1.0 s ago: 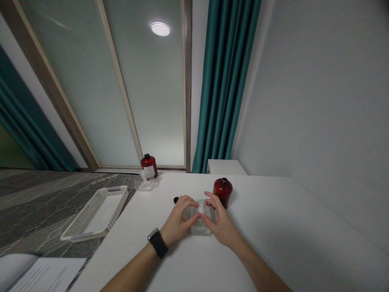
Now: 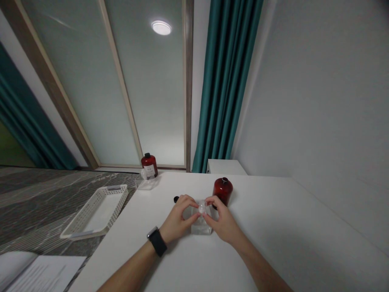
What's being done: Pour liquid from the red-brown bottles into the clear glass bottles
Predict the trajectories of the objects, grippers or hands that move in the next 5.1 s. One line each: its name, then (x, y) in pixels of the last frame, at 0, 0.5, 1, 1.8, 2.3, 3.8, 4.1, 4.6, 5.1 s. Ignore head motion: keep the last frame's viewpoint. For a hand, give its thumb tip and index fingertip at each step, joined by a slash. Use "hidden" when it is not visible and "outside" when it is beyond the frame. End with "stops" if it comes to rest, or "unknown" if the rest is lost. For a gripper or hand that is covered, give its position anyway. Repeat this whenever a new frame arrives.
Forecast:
left hand: (200, 213)/(199, 212) (194, 211)/(196, 205) (196, 210)/(197, 210) (199, 212)/(197, 212) (199, 212)/(196, 210) (198, 228)/(194, 191) (194, 223)/(194, 193) (196, 232)/(197, 205) (192, 229)/(196, 205)
right hand: (204, 214)/(204, 205) (207, 213)/(205, 194) (208, 216)/(204, 193) (202, 215)/(203, 193) (202, 213)/(203, 192) (199, 214)/(203, 191) (201, 213)/(204, 189) (206, 210)/(200, 198) (202, 209)/(199, 200)

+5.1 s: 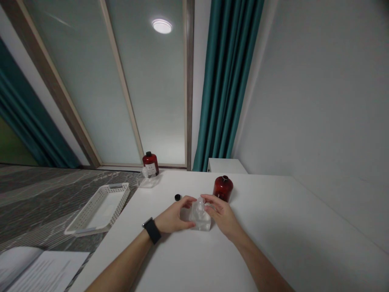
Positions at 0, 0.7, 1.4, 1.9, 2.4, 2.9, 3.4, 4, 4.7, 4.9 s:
clear square glass bottle: (201, 216) (202, 216) (197, 208) (188, 188) stops
red-brown bottle: (223, 189) (223, 189) (223, 189) (223, 189) (223, 189) (223, 189) (223, 189) (223, 190) (207, 206) (205, 209)
small black bottle cap: (177, 197) (177, 197) (171, 195) (170, 188) (175, 190) (200, 208) (225, 193) (240, 185) (221, 190) (217, 191)
left hand: (193, 226)/(197, 203) (177, 195)/(177, 189) (175, 198)/(175, 195) (173, 192)/(173, 182) (179, 193)/(178, 186) (201, 215)/(200, 203) (201, 215)/(206, 202) (226, 196)/(218, 176) (204, 215)/(204, 190) (204, 217)/(202, 192)
right hand: (202, 206)/(199, 197) (211, 204)/(206, 194) (200, 216)/(201, 189) (190, 194)/(191, 175) (196, 193)/(191, 178) (204, 204)/(205, 208) (227, 194)/(227, 192) (240, 184)/(240, 185) (221, 190)/(221, 190) (218, 194)/(217, 192)

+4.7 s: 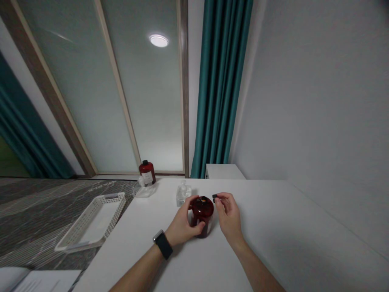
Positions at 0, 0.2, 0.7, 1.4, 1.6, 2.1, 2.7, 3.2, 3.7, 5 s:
red-brown bottle: (202, 215) (201, 217) (205, 220) stops
small black bottle cap: (215, 198) (212, 199) (206, 204) stops
left hand: (201, 224)/(200, 198) (200, 227)/(198, 200) (205, 232)/(202, 203) (204, 232)/(202, 203) (204, 232)/(202, 204) (199, 219)/(200, 207) stops
right hand: (217, 198)/(217, 197) (214, 201)/(213, 200) (208, 209)/(206, 205) (211, 210)/(206, 206) (216, 208)/(209, 207) (219, 207)/(212, 202) (217, 205)/(210, 200) (212, 207)/(209, 200) (209, 209)/(208, 201) (208, 208)/(208, 197)

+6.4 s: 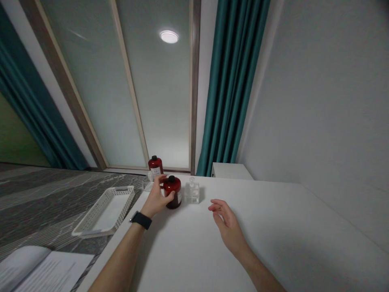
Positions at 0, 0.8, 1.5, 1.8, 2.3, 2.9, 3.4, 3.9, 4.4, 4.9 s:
clear square glass bottle: (192, 192) (192, 192) (196, 197) (209, 209) (215, 214) (214, 212) (222, 206) (249, 193) (280, 184) (297, 177)
left hand: (173, 191)/(167, 177) (168, 187)/(170, 183) (172, 189)/(174, 187) (191, 203)/(194, 199) (205, 222)/(209, 204) (207, 224)/(209, 203) (215, 219)/(216, 203) (241, 206)/(239, 191) (270, 196)/(268, 184) (289, 186)/(286, 175)
right hand: (214, 212)/(211, 203) (204, 202)/(205, 186) (200, 202)/(203, 179) (214, 218)/(216, 190) (218, 222)/(217, 205) (218, 223)/(216, 203) (225, 218)/(222, 202) (265, 207)/(258, 198) (303, 193)/(301, 189) (322, 200)/(335, 198)

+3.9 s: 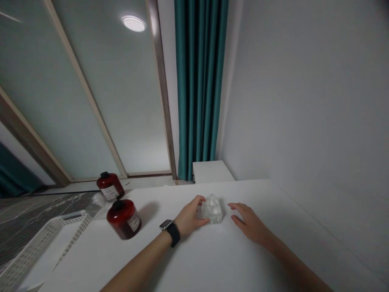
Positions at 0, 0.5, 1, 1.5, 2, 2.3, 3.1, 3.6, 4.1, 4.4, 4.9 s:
clear square glass bottle: (211, 210) (244, 192) (261, 178) (265, 175) (265, 176) (267, 177) stops
left hand: (208, 221)/(206, 203) (240, 201)/(238, 187) (259, 184)/(256, 173) (264, 183)/(259, 167) (262, 185)/(256, 169) (264, 185)/(258, 169) (263, 186)/(258, 170) (248, 187)/(250, 177) (232, 193)/(234, 189) (218, 190)/(220, 186) (186, 193)/(189, 188)
right hand: (234, 216)/(228, 206) (270, 194)/(269, 189) (287, 197)/(298, 193) (283, 195)/(292, 192) (282, 195)/(291, 191) (282, 195)/(291, 192) (280, 196)/(289, 191) (279, 196)/(282, 190) (276, 195)/(282, 188) (256, 197)/(259, 187) (205, 195)/(207, 183)

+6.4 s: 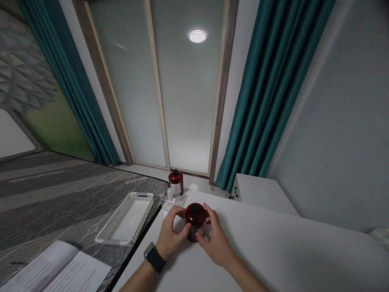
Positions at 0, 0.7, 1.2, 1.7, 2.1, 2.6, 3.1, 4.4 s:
red-brown bottle: (195, 221) (206, 224) (207, 224) (213, 218) (228, 205) stops
small black bottle cap: (196, 209) (208, 210) (209, 210) (217, 203) (231, 192) stops
clear square glass bottle: (172, 200) (172, 200) (170, 202) (185, 208) (210, 237) (218, 247) stops
red-brown bottle: (176, 182) (176, 182) (176, 182) (176, 182) (176, 182) (176, 182) (176, 182) (183, 196)
left hand: (188, 221)/(187, 214) (193, 223)/(198, 218) (174, 203)/(162, 192) (183, 216)/(180, 198) (203, 251)/(208, 223) (212, 267)/(216, 231) (194, 223)/(198, 223) (186, 194)/(182, 184)
right hand: (200, 232)/(204, 203) (210, 229)/(209, 205) (210, 229)/(210, 205) (215, 219)/(217, 200) (229, 207)/(232, 190) (231, 204)/(234, 189) (247, 196)/(248, 184) (217, 245)/(207, 232)

